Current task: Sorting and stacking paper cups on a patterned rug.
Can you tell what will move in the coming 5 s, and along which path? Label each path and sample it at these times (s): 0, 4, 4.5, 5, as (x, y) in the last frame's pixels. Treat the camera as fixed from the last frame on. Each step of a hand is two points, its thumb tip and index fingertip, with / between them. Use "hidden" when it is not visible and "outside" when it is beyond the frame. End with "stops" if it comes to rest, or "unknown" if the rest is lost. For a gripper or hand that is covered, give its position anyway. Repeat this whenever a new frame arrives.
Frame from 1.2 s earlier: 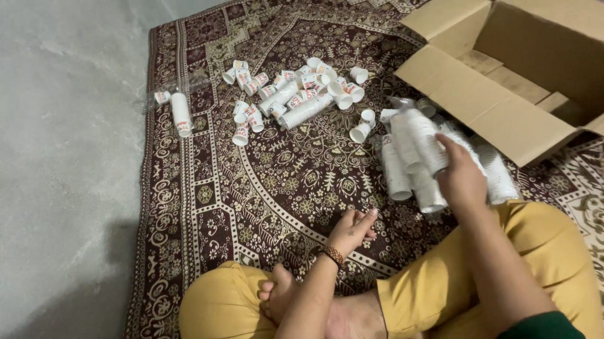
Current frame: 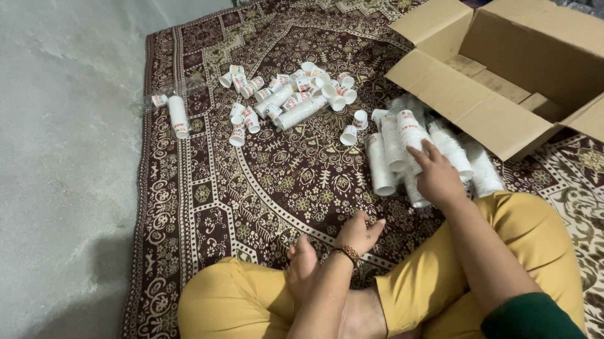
plastic-wrapped sleeve of paper cups: (415, 139) (404, 153) stops
left hand: (384, 221)/(366, 220) (390, 279)/(376, 274) unknown
right hand: (425, 176)/(409, 147) (345, 227)/(345, 200) (344, 221)/(346, 199) (337, 217)/(333, 199)

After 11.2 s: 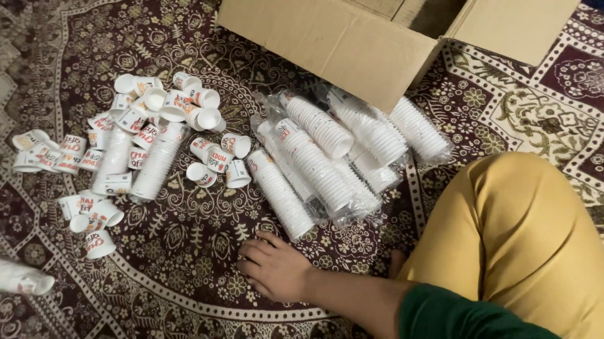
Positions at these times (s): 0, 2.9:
right hand: (254, 282)/(241, 261) outside

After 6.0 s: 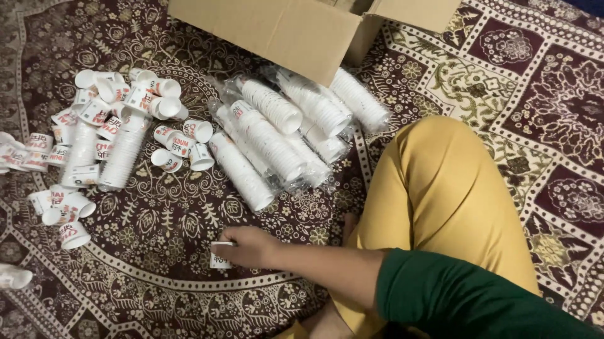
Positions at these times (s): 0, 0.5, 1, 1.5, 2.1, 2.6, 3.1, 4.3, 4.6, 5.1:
printed paper cup: (222, 255) (202, 203) (189, 194) (193, 184) (200, 194) (197, 202) (196, 201) (198, 200) stops
printed paper cup: (200, 156) (200, 156) (200, 156) (200, 156) (200, 156) (194, 145) (182, 175) (192, 190) (191, 192) (196, 193)
right hand: (213, 254)/(226, 257) (217, 215)/(207, 207) (206, 210)/(191, 200) (206, 207)/(194, 193) (200, 190)/(186, 181) (194, 171)/(175, 154) (196, 181)/(171, 169) (207, 203)/(196, 195) (206, 203)/(193, 196) (204, 208)/(193, 201)

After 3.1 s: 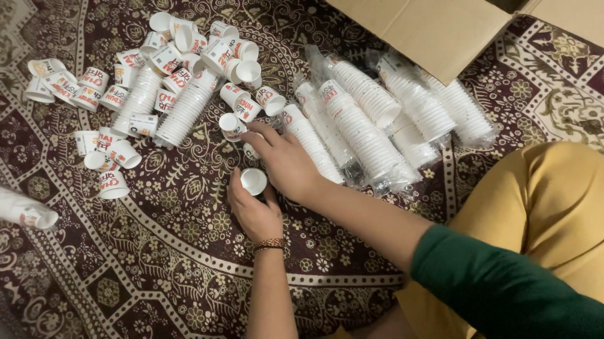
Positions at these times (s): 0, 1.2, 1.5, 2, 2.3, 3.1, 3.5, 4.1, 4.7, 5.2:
printed paper cup: (252, 149) (261, 169) (260, 170) (258, 172) stops
left hand: (268, 184)/(235, 169) (262, 183)/(239, 171) (265, 187)/(240, 170) (259, 186)/(241, 169) (256, 187)/(238, 169) (250, 188)/(236, 170) (256, 191)/(238, 171) (264, 188)/(239, 169) (265, 184)/(239, 165) (263, 181)/(235, 167)
right hand: (265, 159)/(243, 139) (275, 187)/(266, 176) (273, 186)/(262, 176) (268, 191)/(258, 182) (269, 193)/(257, 183) (265, 200)/(250, 187) (263, 201)/(251, 189) (254, 185)/(245, 166) (260, 148)/(237, 117) (266, 131)/(252, 117)

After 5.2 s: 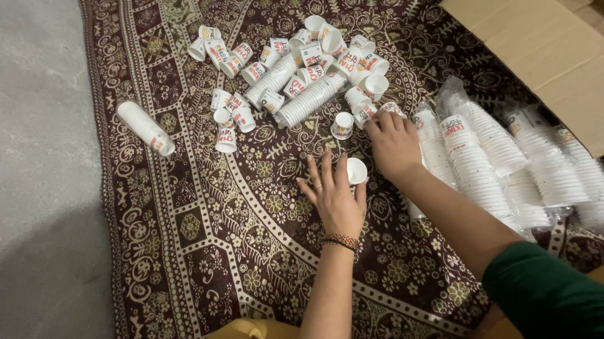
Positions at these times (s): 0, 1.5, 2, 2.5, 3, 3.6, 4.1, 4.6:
printed paper cup: (392, 112) (390, 115) (395, 140) (373, 177) (373, 181) (377, 183) (367, 178) (363, 175)
left hand: (362, 180)/(344, 157) (369, 179)/(342, 161) (368, 184)/(344, 163) (370, 193)/(352, 169) (370, 198)/(358, 168) (375, 199)/(367, 167) (370, 193)/(355, 166) (368, 185)/(349, 164)
right hand: (378, 138)/(371, 121) (391, 128)/(392, 118) (409, 131)/(414, 129) (385, 169)/(391, 166) (378, 177)/(383, 170) (381, 177)/(382, 166) (381, 171)/(380, 160) (371, 140)/(369, 111)

